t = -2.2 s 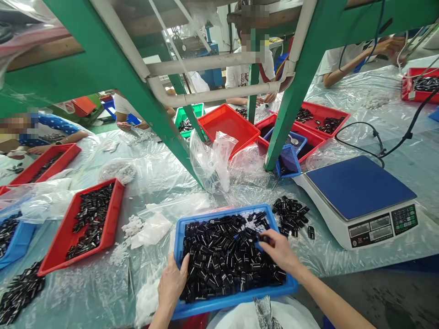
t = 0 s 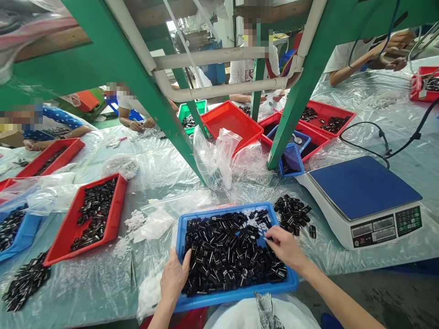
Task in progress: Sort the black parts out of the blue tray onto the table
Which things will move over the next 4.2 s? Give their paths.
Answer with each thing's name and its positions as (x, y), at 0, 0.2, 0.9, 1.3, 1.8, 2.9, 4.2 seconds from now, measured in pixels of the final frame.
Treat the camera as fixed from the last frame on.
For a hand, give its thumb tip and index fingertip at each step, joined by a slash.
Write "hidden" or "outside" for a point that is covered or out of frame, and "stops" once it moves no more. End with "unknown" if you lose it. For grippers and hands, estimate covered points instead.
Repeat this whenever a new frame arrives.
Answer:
right hand: (271, 240)/(265, 240) (269, 263)/(253, 260) (286, 225)/(286, 224) (269, 236)/(266, 233) (260, 260)/(252, 260) (294, 223)/(292, 222) (267, 253)/(261, 249)

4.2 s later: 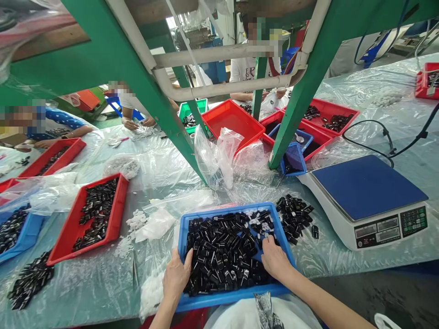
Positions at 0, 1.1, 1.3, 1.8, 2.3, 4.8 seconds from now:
right hand: (269, 253)/(263, 249) (276, 274)/(271, 275) (277, 275)/(273, 277) (276, 273)/(275, 285) (269, 274)/(272, 282) (280, 262)/(270, 256)

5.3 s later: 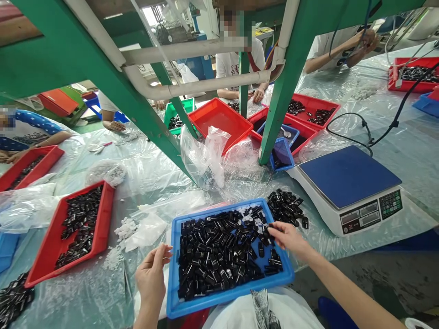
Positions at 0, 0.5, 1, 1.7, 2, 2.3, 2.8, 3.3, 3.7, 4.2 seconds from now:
small black plastic parts: hidden hidden hidden hidden hidden hidden hidden hidden (244, 242) (282, 208)
left hand: (164, 245)/(166, 248) (178, 245)/(168, 243) (179, 246)/(172, 244) (180, 245)/(175, 243) (180, 245)/(175, 244) (180, 246)/(176, 245) (181, 245)/(178, 249) stops
right hand: (267, 229)/(267, 234) (270, 226)/(270, 217) (266, 248)/(257, 243) (275, 247)/(268, 243) (277, 262)/(266, 260) (276, 264)/(267, 263) (273, 252)/(269, 256) (270, 222)/(265, 218) (252, 251)/(245, 248) (280, 209)/(280, 206)

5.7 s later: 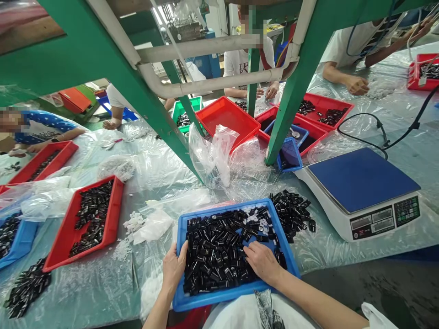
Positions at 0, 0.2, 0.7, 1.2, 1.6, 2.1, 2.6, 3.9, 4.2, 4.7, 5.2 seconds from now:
small black plastic parts: hidden (249, 250) (292, 213) hidden hidden hidden hidden hidden hidden hidden hidden
small black plastic parts: hidden hidden hidden hidden (252, 241) (283, 218) hidden hidden hidden hidden hidden
small black plastic parts: hidden hidden hidden hidden hidden hidden hidden hidden (262, 272) (297, 215) hidden
right hand: (250, 256)/(244, 254) (254, 253)/(248, 256) (289, 213)/(288, 209) (256, 261)/(242, 245) (254, 244)/(249, 238) (277, 223)/(277, 214) (268, 270)/(259, 266) (264, 276)/(264, 271) (267, 277)/(265, 274) (289, 212)/(293, 209) (276, 258)/(272, 257)

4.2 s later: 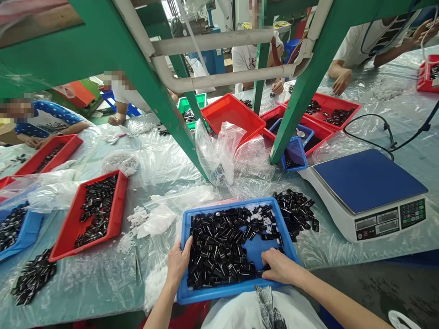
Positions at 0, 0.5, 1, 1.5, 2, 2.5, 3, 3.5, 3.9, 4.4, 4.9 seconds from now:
small black plastic parts: (265, 269) (301, 213) hidden hidden hidden hidden hidden hidden hidden hidden hidden
small black plastic parts: hidden hidden hidden hidden hidden (249, 269) (271, 236) hidden hidden hidden hidden
small black plastic parts: hidden hidden hidden hidden hidden hidden (252, 269) (252, 269) (251, 271) (267, 242) hidden
right hand: (269, 273)/(267, 270) (293, 210)/(297, 208) (278, 256)/(274, 254) (276, 240)/(272, 236) (281, 226)/(280, 220) (251, 274)/(250, 270) (269, 238)/(265, 235) (278, 228)/(274, 220) (257, 274)/(251, 267) (267, 246)/(266, 248) (268, 234)/(264, 229)

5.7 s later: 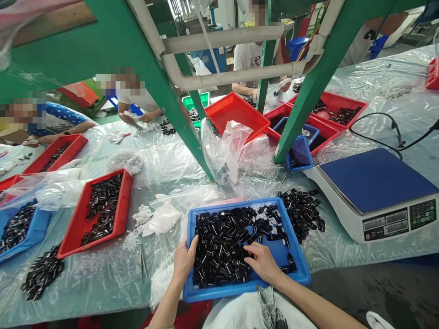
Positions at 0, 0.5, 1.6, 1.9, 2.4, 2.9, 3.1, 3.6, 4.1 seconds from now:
small black plastic parts: (246, 253) (304, 216) hidden hidden hidden hidden hidden hidden hidden
small black plastic parts: hidden hidden (283, 215) (297, 210) hidden hidden hidden hidden hidden
small black plastic parts: hidden hidden (261, 253) (261, 253) (260, 253) (297, 216) (300, 213) hidden hidden
small black plastic parts: hidden hidden hidden hidden hidden hidden hidden (259, 235) (299, 210)
right hand: (248, 258)/(241, 252) (300, 214)/(300, 210) (277, 216)/(277, 214) (292, 210)/(294, 202) (266, 261)/(254, 249) (291, 217)/(290, 209) (295, 212)/(299, 201) (267, 243)/(256, 232) (295, 212)/(293, 203)

